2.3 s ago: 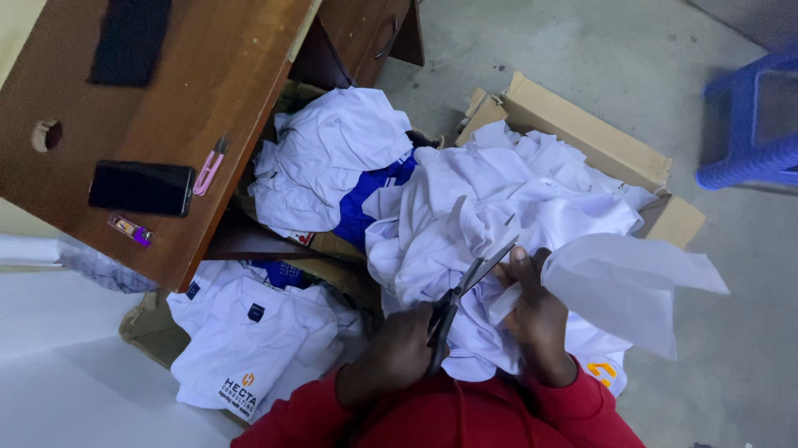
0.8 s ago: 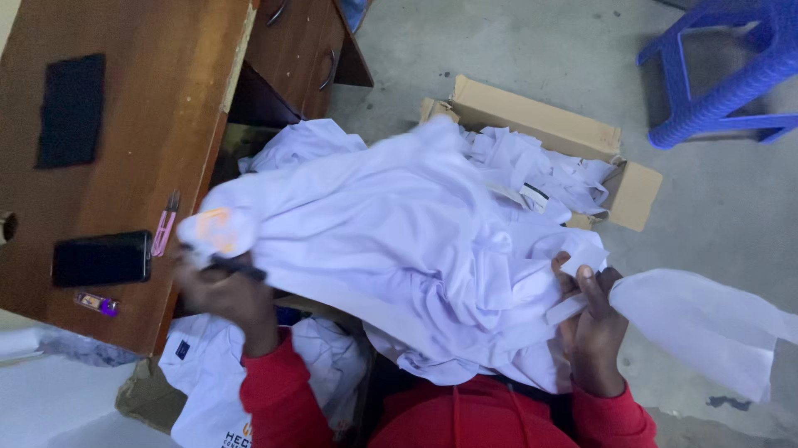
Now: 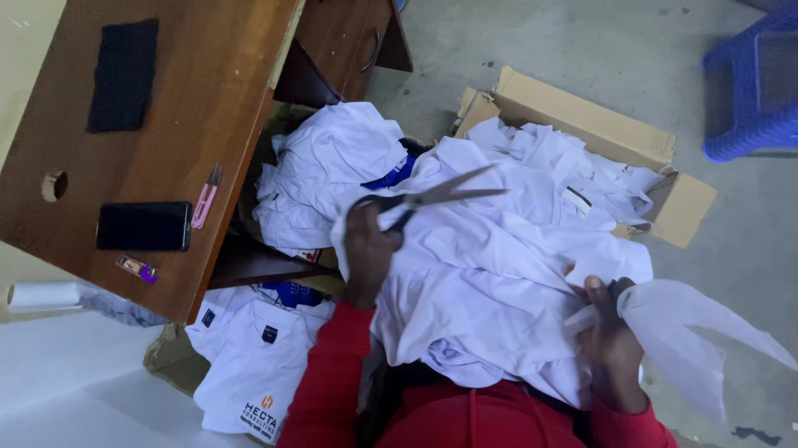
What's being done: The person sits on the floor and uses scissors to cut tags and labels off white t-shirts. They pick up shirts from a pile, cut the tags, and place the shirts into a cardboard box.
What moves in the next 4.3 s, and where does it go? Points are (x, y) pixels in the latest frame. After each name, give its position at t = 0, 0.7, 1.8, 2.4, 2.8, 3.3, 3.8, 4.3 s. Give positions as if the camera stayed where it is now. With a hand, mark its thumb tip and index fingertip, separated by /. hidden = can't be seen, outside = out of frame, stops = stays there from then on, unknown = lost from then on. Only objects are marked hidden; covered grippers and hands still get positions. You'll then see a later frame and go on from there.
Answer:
black-handled scissors: (414, 202) (482, 205) (321, 198) (425, 199) (516, 245) (535, 309) (431, 211) (478, 265)
white t-shirt with orange logo: (436, 268) (418, 253) (331, 258) stops
white embroidery backing sheet: (680, 330) (664, 308) (714, 176) (634, 177) hidden hidden hidden hidden
white embroidery backing sheet: hidden hidden hidden hidden hidden (545, 339) (519, 271) (540, 236)
left hand: (386, 242)/(377, 216) (450, 249)/(439, 217) (341, 224)/(306, 208) (458, 251)/(452, 226) (540, 311)/(529, 278) (530, 369)/(524, 341) (461, 266)/(463, 238) (523, 319)/(515, 292)
right hand: (593, 291)/(581, 289) (593, 312)/(587, 289) (660, 193)/(663, 199) (638, 185)/(613, 202) (614, 290)/(608, 284) (550, 297)/(535, 293) (603, 308)/(586, 307) (599, 257)/(594, 245)

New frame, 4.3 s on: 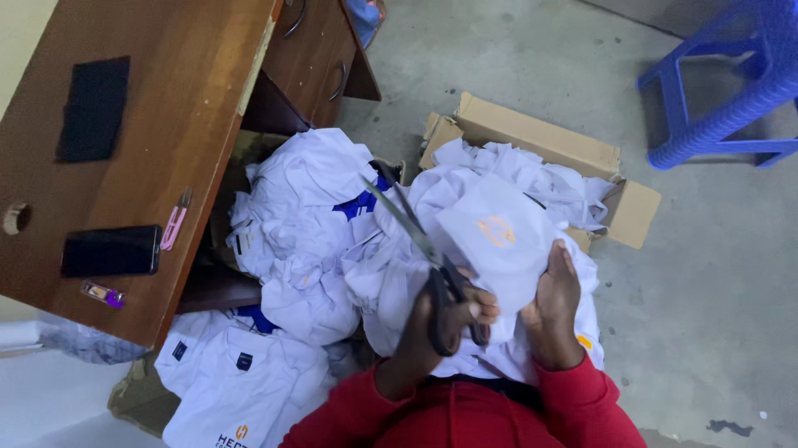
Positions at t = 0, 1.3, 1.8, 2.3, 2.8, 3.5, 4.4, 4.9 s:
black-handled scissors: (439, 264) (429, 258) (426, 254) (491, 242) (422, 242) (408, 219) (444, 324) (452, 312)
white t-shirt with orange logo: (461, 268) (447, 282) (446, 283) (443, 277) (446, 282) (441, 274) (438, 272) (432, 271)
white embroidery backing sheet: (496, 236) (473, 271) (472, 272) (502, 274) (495, 291) (485, 272) (526, 248) (508, 270)
left hand: (481, 311)/(475, 288) (457, 298)/(434, 266) (471, 311)/(446, 270) (491, 288)/(470, 251) (461, 281)/(438, 255) (451, 278)/(438, 248) (433, 380)/(433, 363) (442, 359)/(439, 329)
right hand: (552, 255)/(548, 246) (460, 287)/(488, 276) (467, 282)/(481, 271) (494, 285)/(499, 298) (530, 315)/(523, 301) (492, 300)/(487, 305) (539, 253)/(528, 232) (490, 287)/(482, 278)

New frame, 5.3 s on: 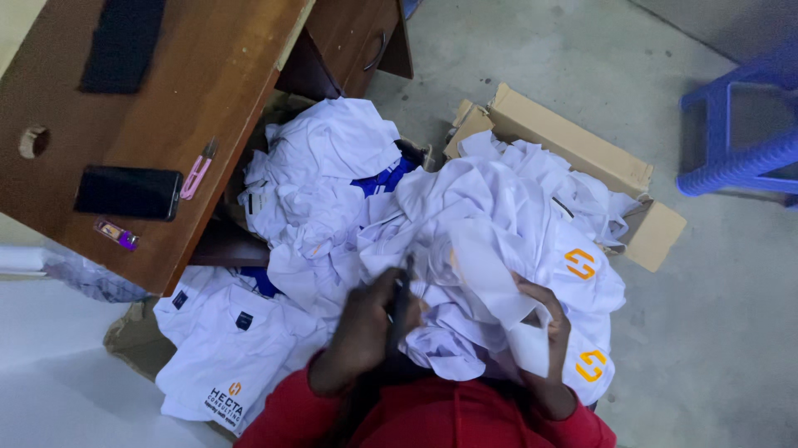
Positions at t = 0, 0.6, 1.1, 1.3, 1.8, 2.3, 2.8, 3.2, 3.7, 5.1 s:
black-handled scissors: (401, 296) (477, 248) (442, 247) (466, 252) (453, 299) (437, 329) (428, 334) (448, 316) (452, 314) (323, 218)
white t-shirt with orange logo: (449, 268) (459, 277) (465, 273) (463, 273) (455, 273) (459, 269) (462, 270) (458, 264) (462, 267) (372, 248)
white embroidery backing sheet: (505, 292) (495, 332) (497, 334) (499, 342) (491, 319) (527, 300) (536, 297) (521, 286) (520, 295) (538, 328)
left hand: (427, 315)/(416, 291) (489, 302)/(484, 279) (481, 300)/(471, 270) (482, 305)/(471, 276) (442, 351)/(449, 326) (418, 372)/(431, 349) (399, 380)/(412, 360) (427, 357)/(432, 328) (425, 355)/(425, 336) (337, 249)/(321, 222)
right hand: (493, 311)/(487, 319) (496, 343)/(485, 328) (492, 336)/(477, 336) (503, 328)/(490, 330) (491, 316)/(505, 329) (516, 282)/(501, 273) (526, 284)/(514, 282) (502, 306)/(511, 313) (484, 317)/(478, 314) (526, 314)/(520, 315)

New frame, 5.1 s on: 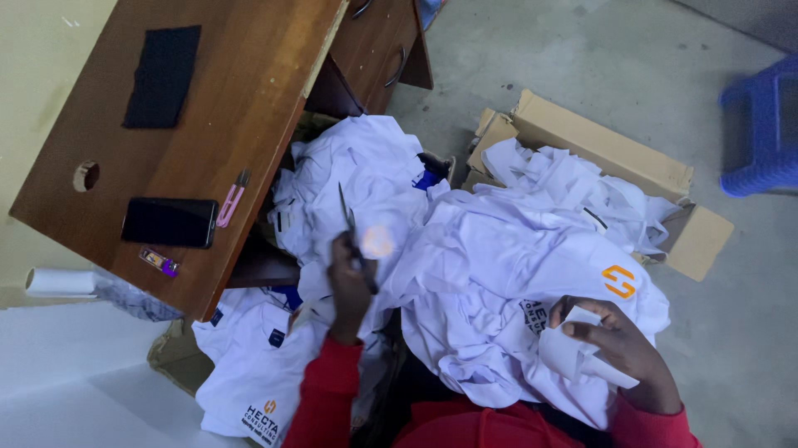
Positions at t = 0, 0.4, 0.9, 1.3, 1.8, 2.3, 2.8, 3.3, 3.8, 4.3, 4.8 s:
black-handled scissors: (352, 236) (400, 241) (352, 240) (329, 232) (390, 217) (495, 230) (525, 294) (480, 236) (538, 283) (502, 267) (508, 282)
white t-shirt with orange logo: (399, 261) (362, 253) (360, 254) (347, 248) stops
white t-shirt with orange logo: (542, 268) (542, 268) (542, 268) (542, 268) (542, 268) (549, 244) (530, 290) (521, 306) (510, 303) (525, 305) (520, 299)
white embroidery backing sheet: (576, 351) (577, 342) (599, 341) (674, 247) (657, 199) hidden hidden hidden hidden hidden hidden
white embroidery backing sheet: hidden hidden hidden hidden hidden hidden (570, 293) (522, 306) (550, 302) (575, 315) (566, 306)
left hand: (366, 267)/(350, 241) (401, 267)/(391, 243) (353, 245)/(343, 244) (355, 248)/(327, 235) (412, 241)/(389, 218) (520, 275)/(509, 244) (558, 342)/(537, 287) (503, 312)/(505, 266) (549, 335)/(530, 286) (520, 317)/(497, 276) (537, 329)/(512, 286)
right hand: (563, 336)/(557, 337) (564, 331)/(559, 330) (593, 327)/(582, 327) (691, 242)/(687, 233) (646, 199)/(679, 201) (646, 265)/(640, 281) (590, 328)/(554, 358) (564, 329)/(536, 310) (572, 297)/(560, 297) (577, 350)/(581, 331) (560, 329)/(557, 312)

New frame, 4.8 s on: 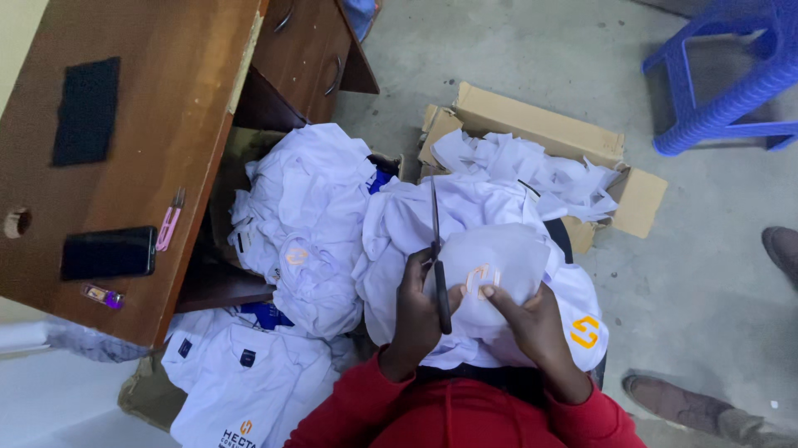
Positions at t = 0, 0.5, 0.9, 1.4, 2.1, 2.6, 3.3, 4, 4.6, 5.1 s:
black-handled scissors: (438, 259) (436, 251) (459, 269) (491, 241) (506, 238) (512, 242) (489, 321) (450, 224) (454, 331) (455, 323)
white embroidery backing sheet: (493, 271) (477, 270) (484, 278) (505, 271) (524, 276) (542, 330) (509, 309) (485, 292) (549, 238) (550, 247)
left hand: (468, 297)/(443, 262) (466, 289)/(446, 260) (487, 325)/(471, 292) (492, 287)/(475, 251) (508, 286)/(489, 251) (504, 284)/(498, 253) (511, 345)/(510, 292) (481, 293)/(465, 239) (441, 385)/(446, 365) (444, 373)/(448, 353)
right hand: (489, 293)/(489, 280) (463, 291)/(499, 310) (485, 295)/(495, 304) (499, 288)/(495, 290) (522, 298)/(518, 287) (537, 335)/(529, 325) (507, 296)/(493, 283) (500, 310)/(506, 315) (534, 282)/(542, 244) (549, 255)/(534, 241)

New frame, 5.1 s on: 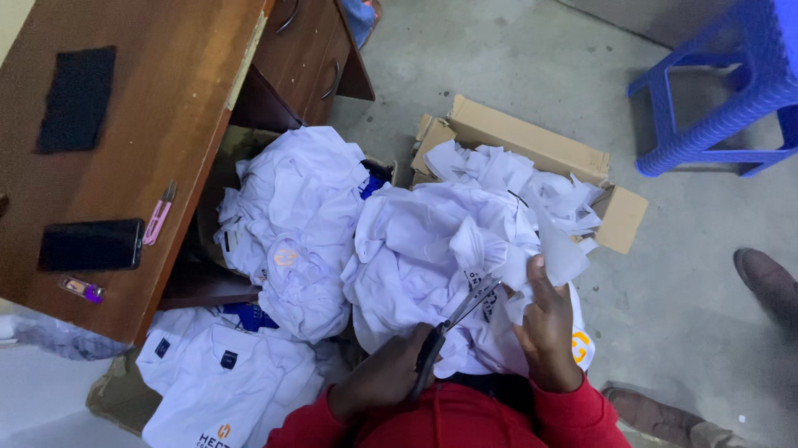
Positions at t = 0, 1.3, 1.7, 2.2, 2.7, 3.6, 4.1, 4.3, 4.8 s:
black-handled scissors: (448, 326) (502, 231) (489, 274) (453, 314) (445, 336) (433, 262) (344, 246) (120, 278) (360, 307)
white t-shirt with orange logo: (443, 268) (442, 270) (436, 270) (437, 274) (438, 273) (435, 278) (402, 269) (257, 282) (332, 286)
white embroidery backing sheet: (544, 255) (512, 276) (508, 273) (546, 267) (546, 264) (552, 273) (569, 272) (569, 266) (575, 259)
left hand: (434, 375)/(439, 356) (481, 272)/(477, 246) (484, 321)/(478, 286) (452, 373)/(440, 340) (435, 375)/(433, 361) (459, 323)/(431, 270) (357, 251)/(342, 225) (138, 285)/(100, 285) (386, 332)/(371, 296)
right hand: (543, 262)/(528, 248) (498, 291)/(485, 293) (498, 297)/(475, 296) (532, 288)/(529, 291) (527, 291)/(519, 266) (536, 293)/(527, 279) (546, 305)/(534, 288) (542, 294)/(533, 287) (552, 281)/(543, 276)

